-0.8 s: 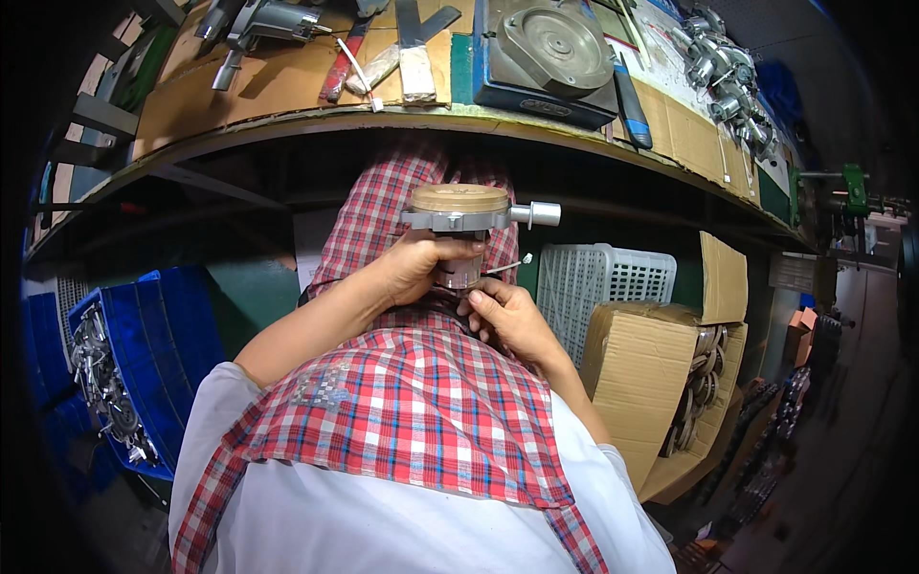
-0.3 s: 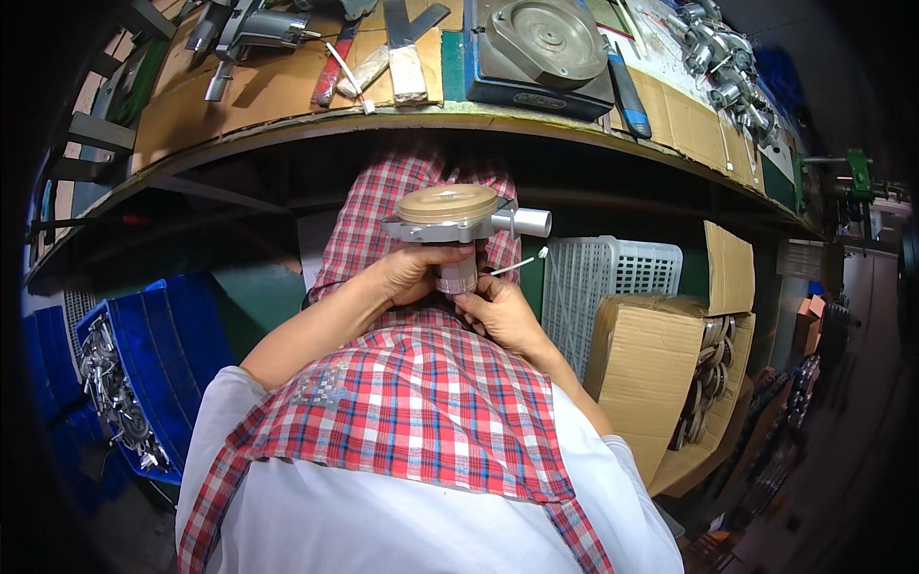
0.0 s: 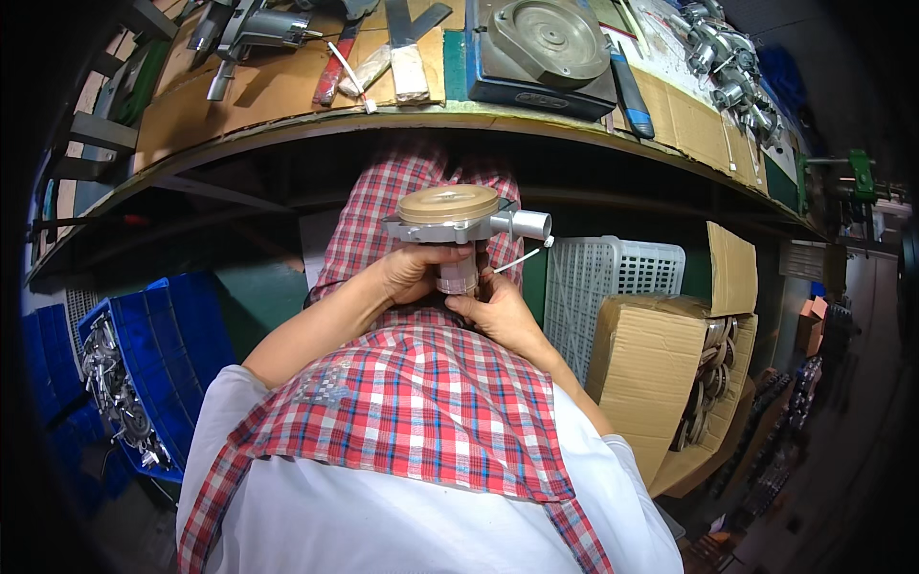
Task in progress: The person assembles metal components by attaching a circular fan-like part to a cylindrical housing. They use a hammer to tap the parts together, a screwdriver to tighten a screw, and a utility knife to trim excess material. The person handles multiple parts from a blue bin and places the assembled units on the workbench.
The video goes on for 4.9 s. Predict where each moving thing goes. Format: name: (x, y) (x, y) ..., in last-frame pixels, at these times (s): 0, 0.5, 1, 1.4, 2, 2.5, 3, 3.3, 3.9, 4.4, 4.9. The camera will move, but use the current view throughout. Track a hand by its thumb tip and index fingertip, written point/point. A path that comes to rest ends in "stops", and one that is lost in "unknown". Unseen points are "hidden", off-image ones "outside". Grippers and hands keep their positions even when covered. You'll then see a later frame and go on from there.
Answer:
metal motor housing with tan fan fitted: (452, 227) (447, 227) (541, 190) (770, 134) (749, 127) stops
metal motor housing with wire lead: (258, 29) (258, 29) (258, 29) (258, 29) (258, 29) (258, 29) (258, 29) (258, 29) (259, 34) (256, 49) (188, 71)
tan circular fan impeller: hidden hidden hidden hidden hidden hidden (707, 351) (758, 249) (556, 32) stops
thin white applicator stick: (636, 32) (636, 32) (636, 32) (636, 32) (636, 32) (636, 32) (636, 32) (636, 32) (636, 32) (642, 53) (650, 84)
left hand: (464, 252)/(478, 229) (461, 253)/(475, 227) (538, 273)/(546, 217) (436, 228)/(439, 180) (440, 237)/(442, 197) (393, 236)/(397, 214) (384, 238)/(391, 216) (331, 170)/(334, 149) (276, 40)/(275, 32) (258, 28)/(261, 31) (168, 83)/(195, 54)
right hand: (446, 298)/(456, 282) (470, 304)/(475, 305) (541, 234)/(571, 187) (746, 143)/(766, 150) (734, 142)/(762, 145) (737, 347)/(736, 349) (696, 355)/(707, 352) (741, 262)/(764, 250) (607, 22)/(611, 21) (644, 19)/(646, 17) (650, 18)/(643, 14)

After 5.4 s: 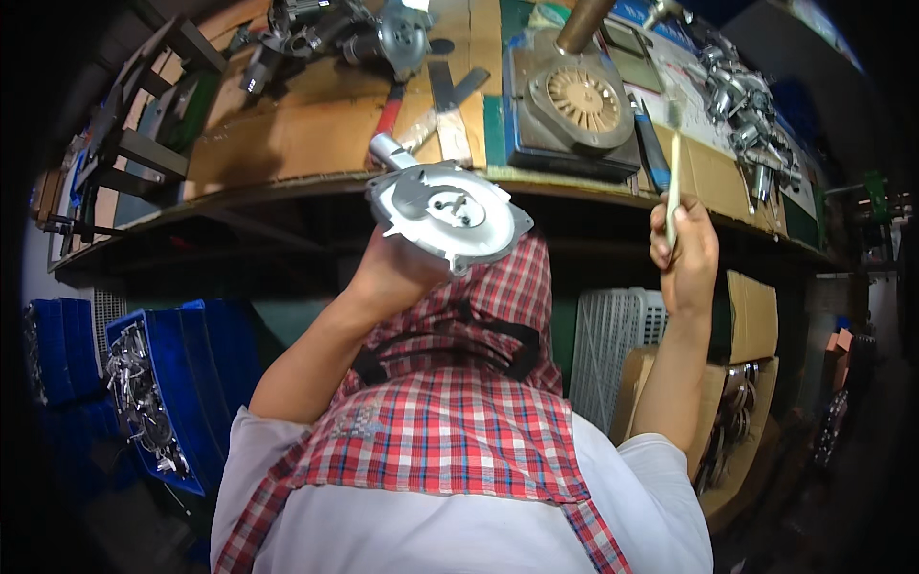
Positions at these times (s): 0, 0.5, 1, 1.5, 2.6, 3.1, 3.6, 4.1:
metal motor housing with wire lead: (445, 212) (483, 249) (493, 246) (487, 243) (577, 223) (596, 89) (576, 86) (583, 78)
thin white applicator stick: (673, 191) (549, 271) (553, 273) (670, 77) (643, 75) hidden hidden hidden
left hand: (461, 259)/(452, 209) (504, 277)/(500, 252) (519, 273)/(512, 245) (506, 293)/(501, 251) (540, 285)/(569, 310) (520, 111)/(518, 111) (517, 77)/(508, 78) (528, 70)/(511, 71)
right hand: (677, 207)/(665, 197) (587, 299)/(564, 270) (580, 291)/(563, 273) (683, 103)/(679, 84) (560, 237)/(597, 205) (590, 76)/(627, 67) (575, 69)/(619, 65) (579, 57)/(620, 52)

